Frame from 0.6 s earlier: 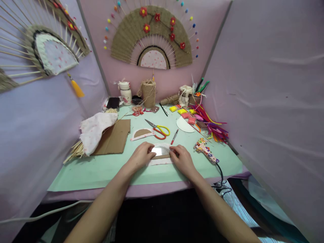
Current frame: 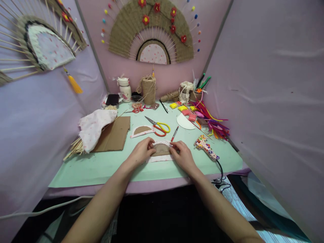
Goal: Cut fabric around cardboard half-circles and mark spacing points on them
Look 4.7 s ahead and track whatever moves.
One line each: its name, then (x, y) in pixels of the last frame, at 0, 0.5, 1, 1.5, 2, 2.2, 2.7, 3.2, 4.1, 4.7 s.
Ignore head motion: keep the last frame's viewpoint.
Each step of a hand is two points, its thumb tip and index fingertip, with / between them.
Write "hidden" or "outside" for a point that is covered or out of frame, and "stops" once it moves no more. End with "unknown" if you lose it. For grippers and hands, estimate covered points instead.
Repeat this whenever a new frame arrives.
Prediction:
clear plastic protractor: (161, 147) (160, 148) (160, 144) (155, 129) (156, 129) (156, 129) (156, 132) (155, 134) (160, 148) (163, 143)
cardboard half-circle with trimmed fabric border: (142, 130) (144, 129) (144, 123) (153, 130) (154, 130) (155, 129) (156, 133) (152, 133) (143, 134) (143, 133)
left hand: (154, 149)/(155, 144) (144, 130)/(139, 128) (144, 128)/(143, 124) (149, 126)/(153, 126) (153, 129)/(156, 126) (154, 131)/(157, 126) (156, 135)/(156, 128) (155, 132)/(157, 129) (157, 147)/(154, 137) (159, 148)/(161, 144)
right hand: (171, 147)/(169, 144) (169, 146)/(168, 144) (169, 141)/(168, 142) (162, 126)/(162, 127) (162, 127)/(162, 128) (163, 127)/(163, 127) (160, 138)/(161, 128) (158, 144)/(157, 132) (164, 154)/(161, 142) (165, 151)/(166, 132)

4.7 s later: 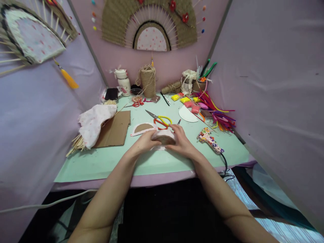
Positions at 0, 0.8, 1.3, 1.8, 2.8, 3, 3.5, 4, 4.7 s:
left hand: (160, 143)/(162, 138) (158, 142)/(161, 145) (159, 138)/(159, 134) (158, 139)/(159, 137) (160, 143)/(160, 138) (159, 138)/(161, 137) (158, 139)/(159, 142) stops
right hand: (166, 145)/(167, 126) (170, 140)/(166, 138) (167, 136)/(167, 137) (168, 138)/(166, 137) (167, 141)/(165, 140) stops

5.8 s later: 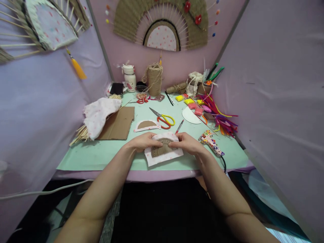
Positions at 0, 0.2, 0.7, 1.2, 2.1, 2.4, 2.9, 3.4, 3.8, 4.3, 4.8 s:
red pen: (179, 126) (179, 126) (179, 126) (179, 126) (179, 126) (179, 126) (179, 126) (179, 126) (179, 126) (179, 127) (201, 123)
left hand: (165, 146)/(166, 145) (165, 147)/(166, 145) (164, 145)/(164, 144) (163, 145)/(163, 143) (163, 144)/(162, 145) (163, 145)/(162, 145) (162, 145)/(161, 145) (162, 145)/(159, 145) (163, 145)/(160, 145) (160, 142)/(161, 140) (161, 142)/(161, 140)
right hand: (168, 146)/(167, 145) (168, 146)/(167, 145) (168, 142)/(165, 143) (168, 143)/(167, 144) (167, 143)/(166, 145) (167, 143)/(166, 145) (167, 143)/(166, 145) (168, 142)/(168, 145) (168, 142)/(167, 145) (184, 123)/(180, 124) (193, 124)/(193, 126)

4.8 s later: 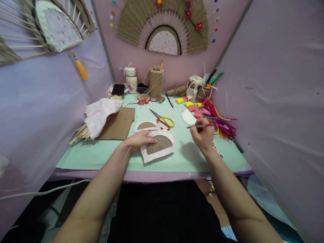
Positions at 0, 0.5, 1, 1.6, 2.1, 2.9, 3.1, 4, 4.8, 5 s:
red pen: (200, 126) (185, 161) (184, 161) (184, 161) (184, 160) (180, 166) (172, 168) (168, 167) stops
right hand: (192, 127)/(192, 128) (177, 155)/(174, 156) (176, 155)/(173, 155) (175, 154)/(172, 155) (176, 154)/(173, 154) (172, 159)/(169, 160) (165, 162)/(162, 163) (161, 160)/(158, 161) (161, 160)/(158, 161) (162, 160)/(160, 163)

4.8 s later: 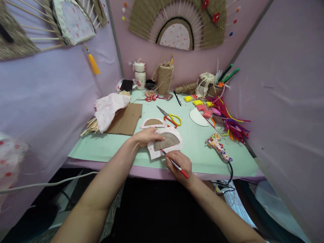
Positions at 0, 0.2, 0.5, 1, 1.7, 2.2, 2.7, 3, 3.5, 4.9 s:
red pen: (175, 164) (177, 165) (177, 165) (180, 166) (190, 167) (185, 143) stops
left hand: (167, 140)/(168, 139) (168, 141)/(167, 140) (168, 141)/(167, 140) (167, 141)/(168, 139) (168, 142)/(166, 143) (168, 143)/(167, 144) (167, 143)/(167, 144) (167, 144)/(167, 144) (167, 144)/(168, 143) (168, 133)/(169, 139)
right hand: (168, 158)/(164, 158) (168, 158)/(166, 160) (169, 158)/(166, 159) (170, 158)/(168, 161) (180, 157)/(176, 151) (169, 149)/(177, 144) (168, 150)/(173, 144) (168, 150)/(174, 145) stops

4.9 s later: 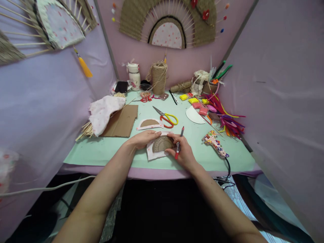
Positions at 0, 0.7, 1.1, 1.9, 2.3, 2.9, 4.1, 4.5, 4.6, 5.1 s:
left hand: (164, 133)/(166, 139) (164, 132)/(165, 140) (164, 133)/(165, 140) (166, 140)/(167, 140) (164, 145)/(163, 143) stops

